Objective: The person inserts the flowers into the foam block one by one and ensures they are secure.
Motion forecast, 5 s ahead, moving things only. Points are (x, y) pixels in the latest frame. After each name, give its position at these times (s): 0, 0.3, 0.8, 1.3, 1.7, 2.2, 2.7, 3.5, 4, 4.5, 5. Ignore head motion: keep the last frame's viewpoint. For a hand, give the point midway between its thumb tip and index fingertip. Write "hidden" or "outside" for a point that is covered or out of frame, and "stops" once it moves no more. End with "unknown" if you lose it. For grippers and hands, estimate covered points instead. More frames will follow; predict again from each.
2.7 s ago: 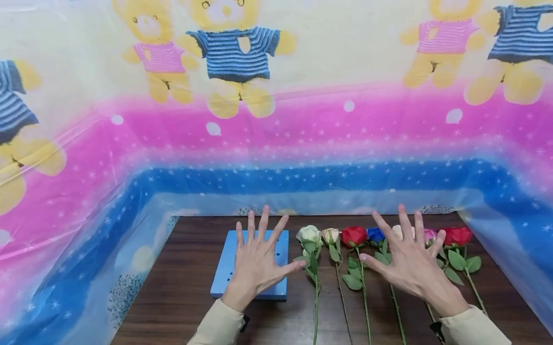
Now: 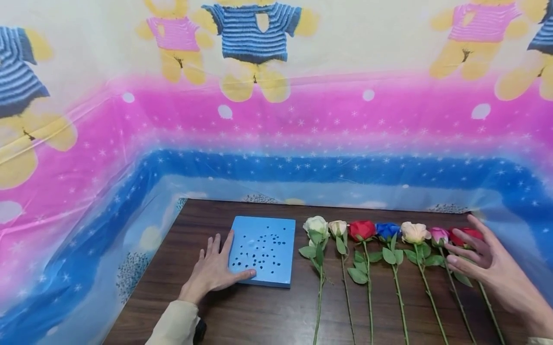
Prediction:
large red rose: (476, 271) (476, 271) (476, 271) (476, 271) (476, 271) (476, 271) (476, 271) (485, 274) (490, 267) (491, 261) (493, 244)
right hand: (445, 229) (447, 231) (459, 241) (471, 259) (470, 278) (464, 285) (465, 291) (472, 290) (473, 281) (470, 266) (471, 247)

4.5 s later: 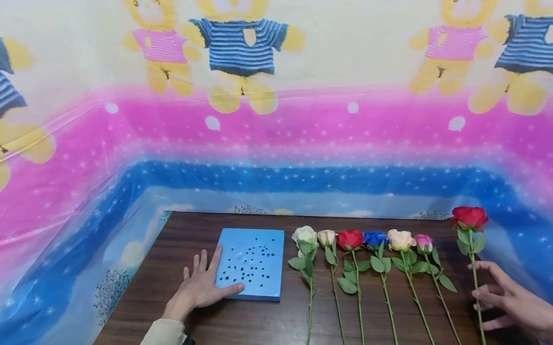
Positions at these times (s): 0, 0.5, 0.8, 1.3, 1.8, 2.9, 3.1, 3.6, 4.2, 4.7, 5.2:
large red rose: (473, 265) (474, 248) (475, 235) (462, 219) (435, 208) (371, 188) (358, 187) (329, 182) (298, 178) (275, 178) (254, 184)
right hand: (454, 271) (454, 252) (452, 243) (439, 230) (414, 220) (355, 201) (343, 200) (315, 195) (289, 191) (266, 194) (246, 198)

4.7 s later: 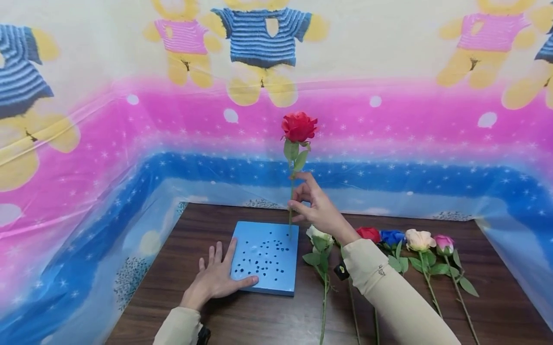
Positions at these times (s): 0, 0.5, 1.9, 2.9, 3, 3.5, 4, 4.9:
large red rose: (292, 173) (270, 178) (246, 185) (241, 185) stops
right hand: (283, 189) (262, 192) (238, 196) (234, 199) (234, 199) (236, 197) (244, 194) (301, 177)

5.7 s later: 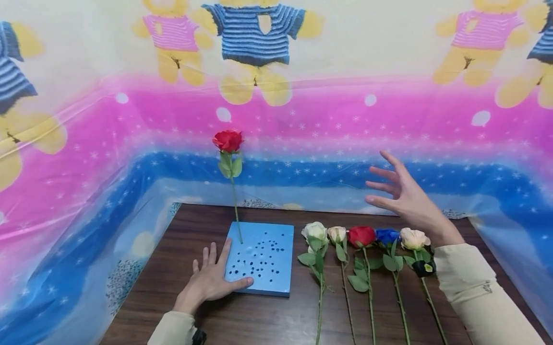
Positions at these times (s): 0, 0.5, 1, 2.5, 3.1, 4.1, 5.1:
small pink rose: (445, 275) (445, 275) (445, 275) (445, 275) (445, 275) (453, 281) (458, 268)
right hand: (364, 173) (413, 187) (449, 210) (442, 269) (441, 283) (442, 288) (445, 273)

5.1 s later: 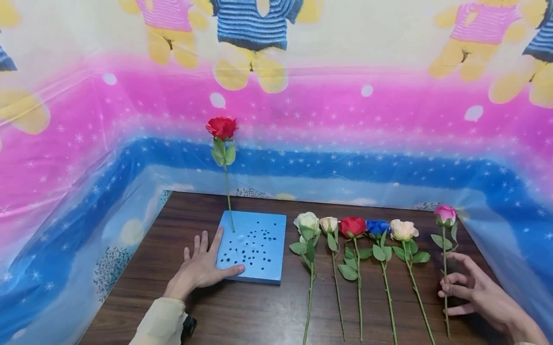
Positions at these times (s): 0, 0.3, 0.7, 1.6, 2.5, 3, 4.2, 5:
small pink rose: (445, 259) (449, 253) (452, 241) (457, 198) (406, 175) (378, 172) (311, 168) (286, 173)
right hand: (430, 263) (431, 259) (432, 249) (428, 210) (383, 189) (359, 185) (298, 182) (274, 187)

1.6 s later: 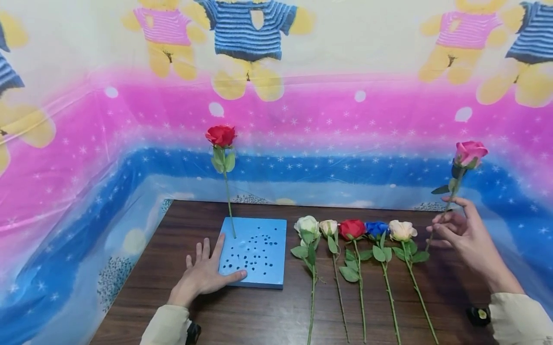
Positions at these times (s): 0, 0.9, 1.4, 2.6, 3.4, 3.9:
small pink rose: (452, 196) (402, 176) (375, 173) (309, 171) (284, 177) (269, 179)
right hand: (425, 209) (380, 189) (356, 187) (297, 186) (274, 191) (260, 194)

